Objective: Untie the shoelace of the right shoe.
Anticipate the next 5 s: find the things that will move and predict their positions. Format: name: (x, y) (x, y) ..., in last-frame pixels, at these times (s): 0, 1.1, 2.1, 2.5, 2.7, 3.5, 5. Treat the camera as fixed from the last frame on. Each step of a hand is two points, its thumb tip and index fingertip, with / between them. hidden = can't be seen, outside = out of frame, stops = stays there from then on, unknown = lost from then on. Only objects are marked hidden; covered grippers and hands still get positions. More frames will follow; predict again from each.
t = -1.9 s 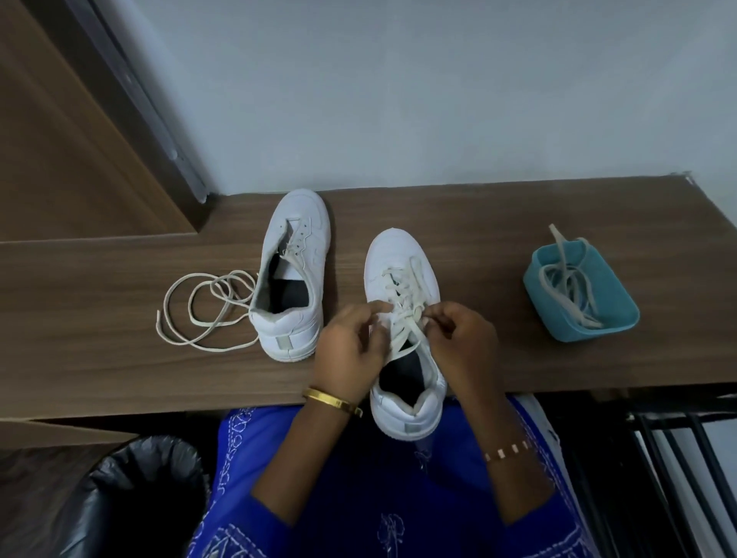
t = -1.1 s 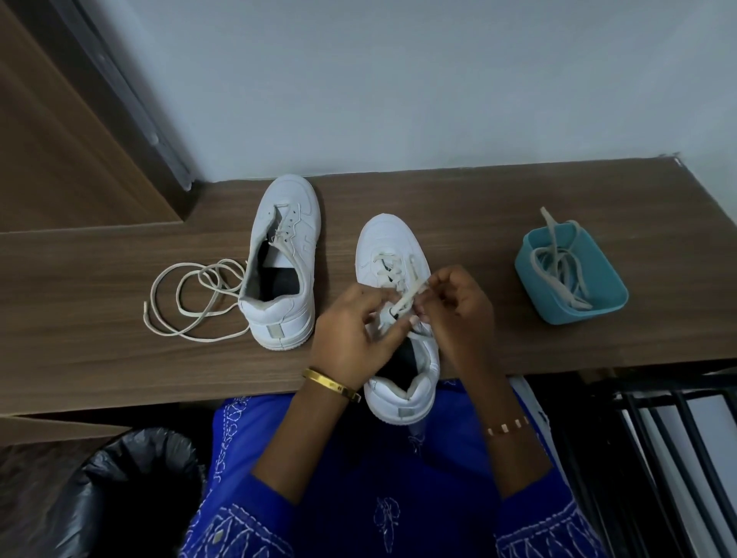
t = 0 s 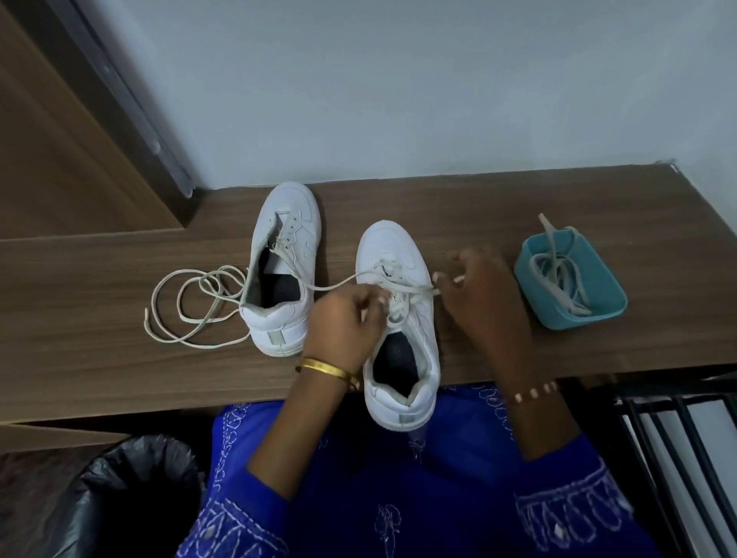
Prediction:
white sneaker: (398, 326) (398, 326) (392, 324) (379, 319) (389, 325) (395, 325) (395, 327)
off-white shoelace: (395, 290) (393, 292) (394, 273) (387, 249) (387, 253) (390, 291) (396, 293)
left hand: (378, 296)/(385, 294) (391, 304)/(391, 301) (346, 270)/(342, 293) (347, 254)/(356, 256) (336, 270)/(325, 286) (246, 230)/(257, 224) (376, 309)/(390, 280)
right hand: (438, 268)/(448, 259) (400, 306)/(402, 300) (427, 242)/(424, 253) (425, 212)/(428, 219) (442, 211)/(443, 217) (480, 185)/(490, 149) (413, 293)/(405, 278)

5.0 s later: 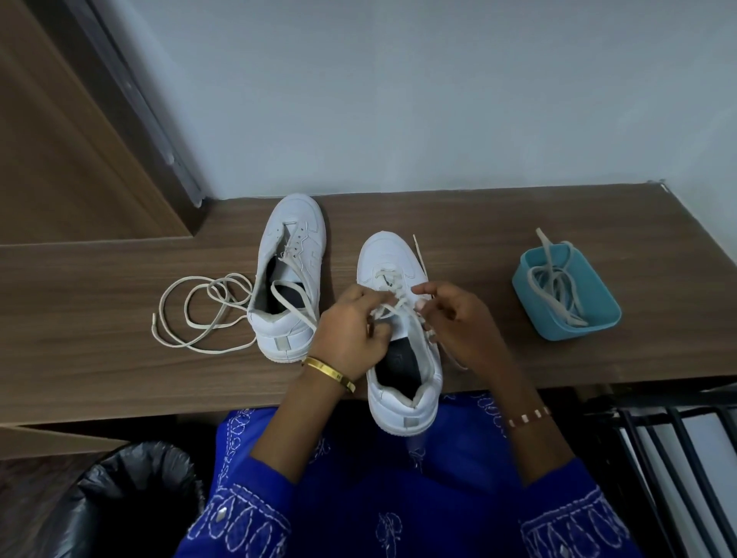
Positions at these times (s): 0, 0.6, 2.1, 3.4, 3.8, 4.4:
left hand: (380, 316)/(393, 289) (378, 309)/(373, 311) (357, 298)/(371, 302) (360, 319)/(365, 324) (388, 322)/(381, 316) (398, 337)/(388, 332)
right hand: (416, 301)/(409, 287) (430, 290)/(425, 296) (451, 293)/(446, 279) (457, 286)/(453, 292) (417, 305)/(408, 298) (477, 248)/(461, 251)

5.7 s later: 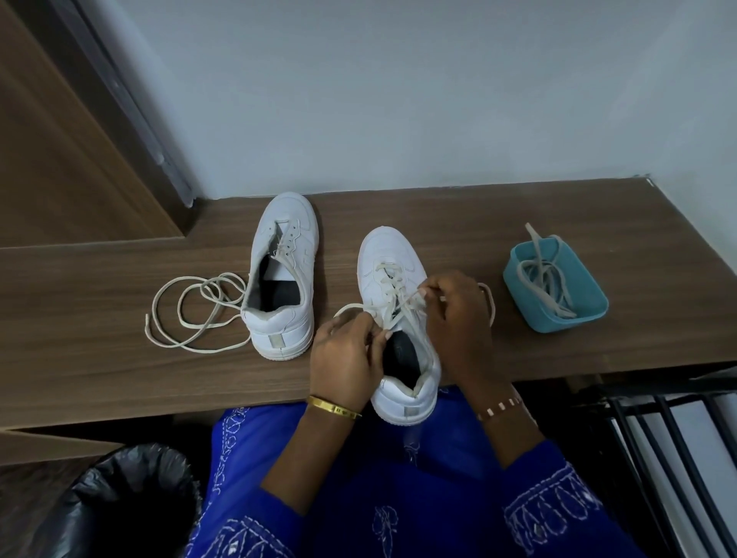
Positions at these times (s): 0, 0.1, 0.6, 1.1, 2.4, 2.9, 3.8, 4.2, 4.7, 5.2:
left hand: (380, 327)/(372, 341) (379, 329)/(371, 341) (357, 314)/(354, 332) (313, 297)/(309, 303) (394, 326)/(383, 303) (368, 310)/(360, 313) (380, 284)/(382, 285) (365, 288)/(369, 306) (375, 300)/(374, 305) (391, 294)/(391, 294)
right hand: (432, 282)/(426, 288) (478, 255)/(465, 264) (410, 325)/(421, 336) (420, 321)/(427, 329) (411, 320)/(423, 328) (417, 302)/(424, 310) (402, 290)/(394, 285) (425, 278)/(420, 279) (412, 279)/(404, 284) (403, 292)/(399, 284)

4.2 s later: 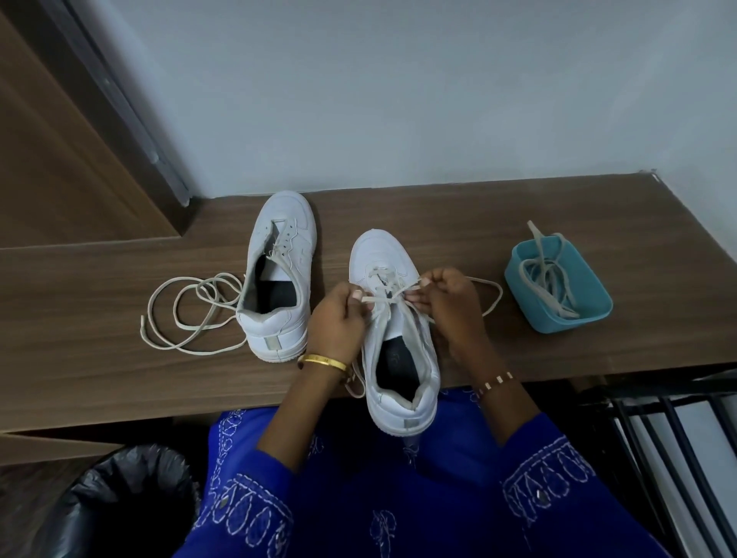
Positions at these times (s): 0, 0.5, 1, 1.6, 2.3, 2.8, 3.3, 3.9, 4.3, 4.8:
left hand: (363, 288)/(367, 307) (373, 301)/(372, 306) (389, 295)/(389, 295) (348, 290)/(354, 285) (310, 292)/(321, 303) (371, 313)/(373, 309) (348, 304)/(351, 290) (380, 303)/(381, 308) (378, 303)/(376, 310) (377, 306)/(375, 316)
right hand: (424, 278)/(419, 279) (410, 279)/(403, 284) (402, 292)/(397, 284) (414, 285)/(412, 267) (439, 285)/(434, 285) (402, 295)/(400, 301) (435, 281)/(433, 264) (420, 284)/(414, 291) (407, 286)/(403, 294) (436, 273)/(435, 259)

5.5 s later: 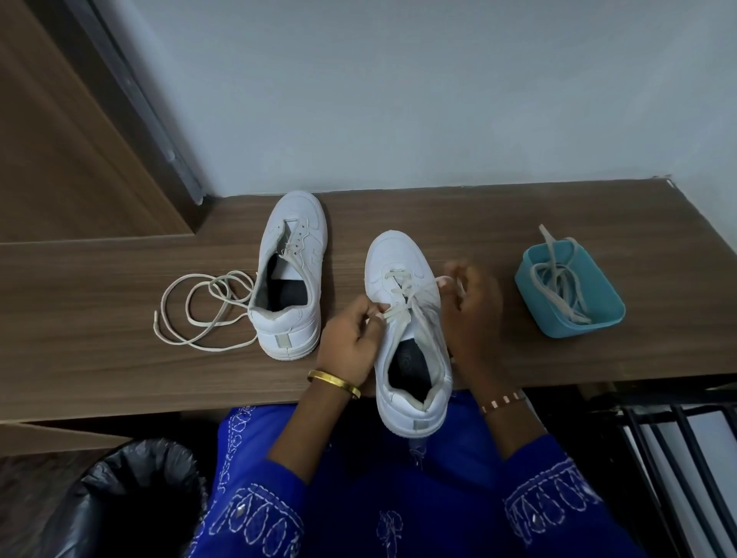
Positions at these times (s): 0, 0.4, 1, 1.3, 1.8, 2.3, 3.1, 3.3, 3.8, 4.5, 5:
off-white shoelace: (408, 295) (408, 296) (410, 293) (410, 294) (411, 297) (397, 305) (400, 292) (392, 299) (407, 287) (407, 287) (401, 282)
left hand: (381, 314)/(379, 325) (382, 318)/(379, 329) (381, 323)/(378, 334) (382, 326)/(383, 333) (369, 307)/(375, 321) (290, 265)/(304, 276) (357, 279)/(364, 286) (317, 278)/(331, 279) (409, 324)/(397, 309) (377, 322)/(374, 294) (391, 280)/(394, 273)
right hand: (448, 272)/(441, 270) (435, 282)/(425, 290) (413, 290)/(405, 286) (431, 282)/(423, 293) (449, 280)/(453, 269) (431, 316)/(441, 312) (418, 319)/(432, 331) (417, 319)/(430, 331) (423, 313)/(421, 303) (433, 314)/(437, 320) (411, 277)/(402, 275)

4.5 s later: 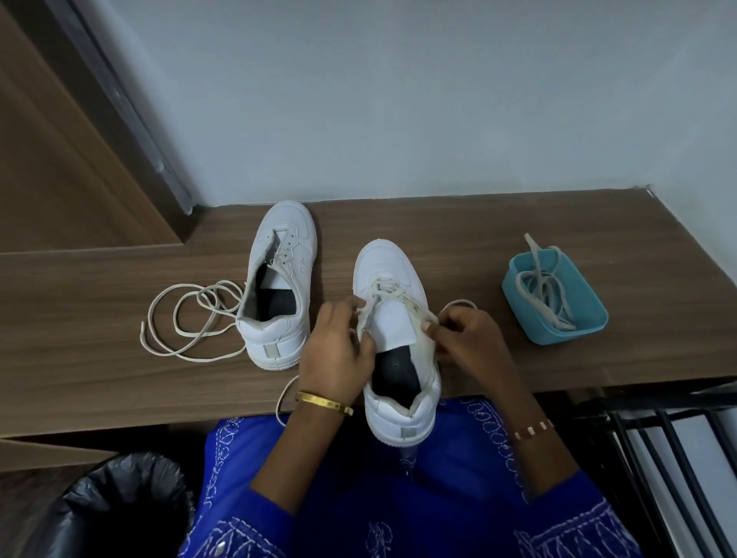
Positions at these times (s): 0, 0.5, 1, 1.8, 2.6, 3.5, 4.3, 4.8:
left hand: (365, 330)/(362, 303) (379, 288)/(382, 281) (367, 291)/(372, 301) (342, 302)/(350, 308) (363, 280)/(376, 287) (354, 296)/(359, 297) (359, 292)/(361, 314) (382, 299)/(368, 263)
right hand: (421, 322)/(425, 328) (399, 286)/(390, 284) (421, 278)/(410, 281) (436, 279)/(429, 284) (407, 287)/(407, 289) (444, 280)/(438, 286) (467, 267)/(452, 275) (401, 290)/(392, 256)

